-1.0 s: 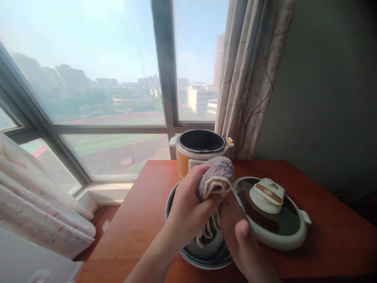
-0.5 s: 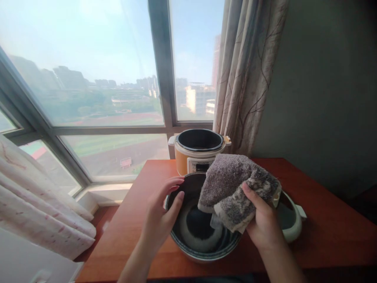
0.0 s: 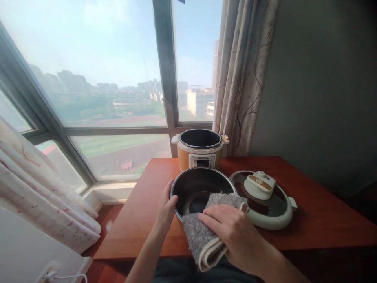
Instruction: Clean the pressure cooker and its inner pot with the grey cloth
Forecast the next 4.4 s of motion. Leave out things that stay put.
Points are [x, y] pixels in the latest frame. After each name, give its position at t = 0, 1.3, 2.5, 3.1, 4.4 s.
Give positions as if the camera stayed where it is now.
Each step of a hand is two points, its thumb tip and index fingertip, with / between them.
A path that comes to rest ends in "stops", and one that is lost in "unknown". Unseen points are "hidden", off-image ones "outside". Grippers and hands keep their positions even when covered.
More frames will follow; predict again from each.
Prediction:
grey cloth: [209, 228] [242, 181] [201, 223] [231, 213] [220, 205]
left hand: [179, 196]/[177, 178] [179, 196]/[182, 179] [179, 195]/[182, 181] [179, 196]/[185, 180] [197, 219]/[189, 229]
right hand: [220, 231]/[200, 213] [243, 207]/[233, 189] [190, 229]/[186, 209] [243, 221]/[224, 208] [229, 199]/[224, 198]

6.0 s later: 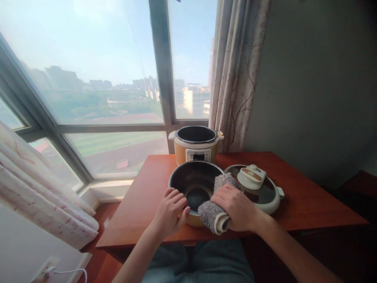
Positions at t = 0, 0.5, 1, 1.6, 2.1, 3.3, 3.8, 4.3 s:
grey cloth: [217, 206] [208, 217] [217, 206] [214, 216] [223, 203] [220, 210] [224, 207] [217, 215]
black-lined inner pot: [198, 193] [197, 197] [193, 199] [197, 197] [199, 195] [202, 195] [200, 197] [200, 197]
left hand: [188, 207]/[185, 215] [181, 209]/[184, 221] [168, 202]/[173, 211] [189, 212]/[188, 228] [180, 195]/[174, 209] [189, 206]/[191, 220] [180, 206]/[182, 215] [195, 214]/[194, 228]
right hand: [219, 217]/[214, 208] [199, 232]/[196, 220] [223, 220]/[211, 209] [210, 233]/[204, 221] [228, 212]/[217, 205] [222, 220]/[215, 212] [231, 222]/[219, 209] [210, 233]/[206, 224]

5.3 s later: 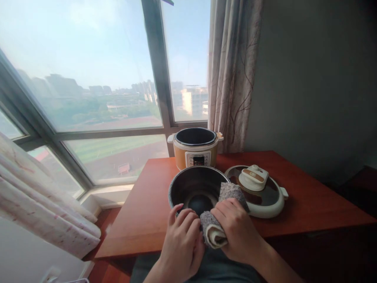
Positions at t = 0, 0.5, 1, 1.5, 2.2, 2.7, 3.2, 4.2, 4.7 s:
grey cloth: [220, 216] [218, 220] [221, 208] [220, 210] [225, 203] [223, 209] [224, 206] [224, 206] [223, 199]
left hand: [199, 233]/[205, 235] [182, 211]/[182, 225] [193, 224]/[195, 232] [204, 233]/[207, 235] [189, 214]/[192, 221] [207, 234]/[210, 234] [198, 222]/[201, 227] [191, 220]/[185, 220] [187, 219]/[183, 221]
right hand: [216, 233]/[215, 226] [214, 248]/[209, 219] [223, 228]/[218, 211] [225, 244]/[213, 216] [233, 211]/[222, 201] [228, 228]/[218, 212] [233, 218]/[220, 204] [236, 211]/[222, 204] [231, 219]/[227, 192]

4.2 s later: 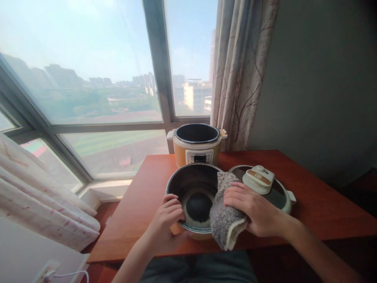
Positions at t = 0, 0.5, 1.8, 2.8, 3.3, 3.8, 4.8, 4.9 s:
grey cloth: [227, 211] [226, 203] [225, 190] [210, 178] [205, 177] hidden [213, 209] [214, 209]
left hand: [190, 227]/[184, 227] [185, 225]/[181, 227] [200, 232]/[199, 234] [191, 173]/[195, 166] [201, 173]/[197, 167] unknown
right hand: [239, 217]/[224, 209] [234, 225]/[231, 196] [237, 205]/[224, 196] unknown

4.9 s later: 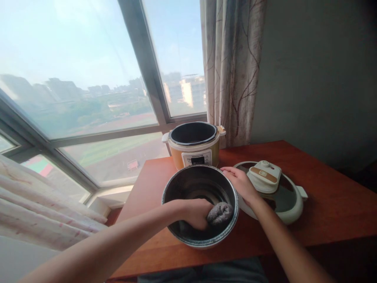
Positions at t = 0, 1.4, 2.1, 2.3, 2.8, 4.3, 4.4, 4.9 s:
grey cloth: [216, 215] [223, 221] [227, 196] [225, 219] [221, 227] [210, 223] [206, 218] [217, 205]
left hand: [205, 229]/[213, 227] [213, 234]/[212, 230] [232, 222]/[232, 201] [208, 236]/[211, 235] [203, 237]/[204, 240] [203, 224]/[208, 223] [207, 219]/[210, 216] [214, 211]/[220, 206]
right hand: [223, 172]/[220, 171] [238, 200]/[242, 187] [238, 202]/[240, 186] [239, 193]/[243, 179] [248, 200]/[253, 187] [233, 187]/[230, 178] [233, 190]/[230, 181] [233, 203]/[233, 189]

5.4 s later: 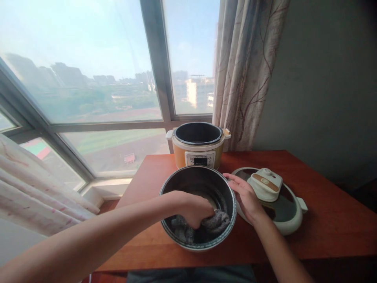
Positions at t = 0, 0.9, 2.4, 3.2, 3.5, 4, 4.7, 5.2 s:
grey cloth: [206, 226] [208, 212] [212, 225] [207, 206] [225, 205] [207, 240] [208, 208] [219, 199]
black-lined inner pot: [198, 208] [199, 209] [199, 208] [200, 208] [201, 208] [199, 215] [202, 217] [200, 208]
left hand: [194, 227]/[199, 228] [216, 204]/[216, 198] [196, 233]/[202, 230] [219, 198]/[219, 195] [217, 223]/[222, 218] [190, 238]/[197, 243] [206, 193]/[210, 187] [215, 210]/[221, 202]
right hand: [228, 181]/[224, 175] [235, 203]/[229, 193] [232, 186]/[229, 183] [235, 208]/[233, 196] [236, 204]/[235, 193] [228, 187]/[225, 182] [239, 216]/[240, 200] [232, 209]/[236, 193]

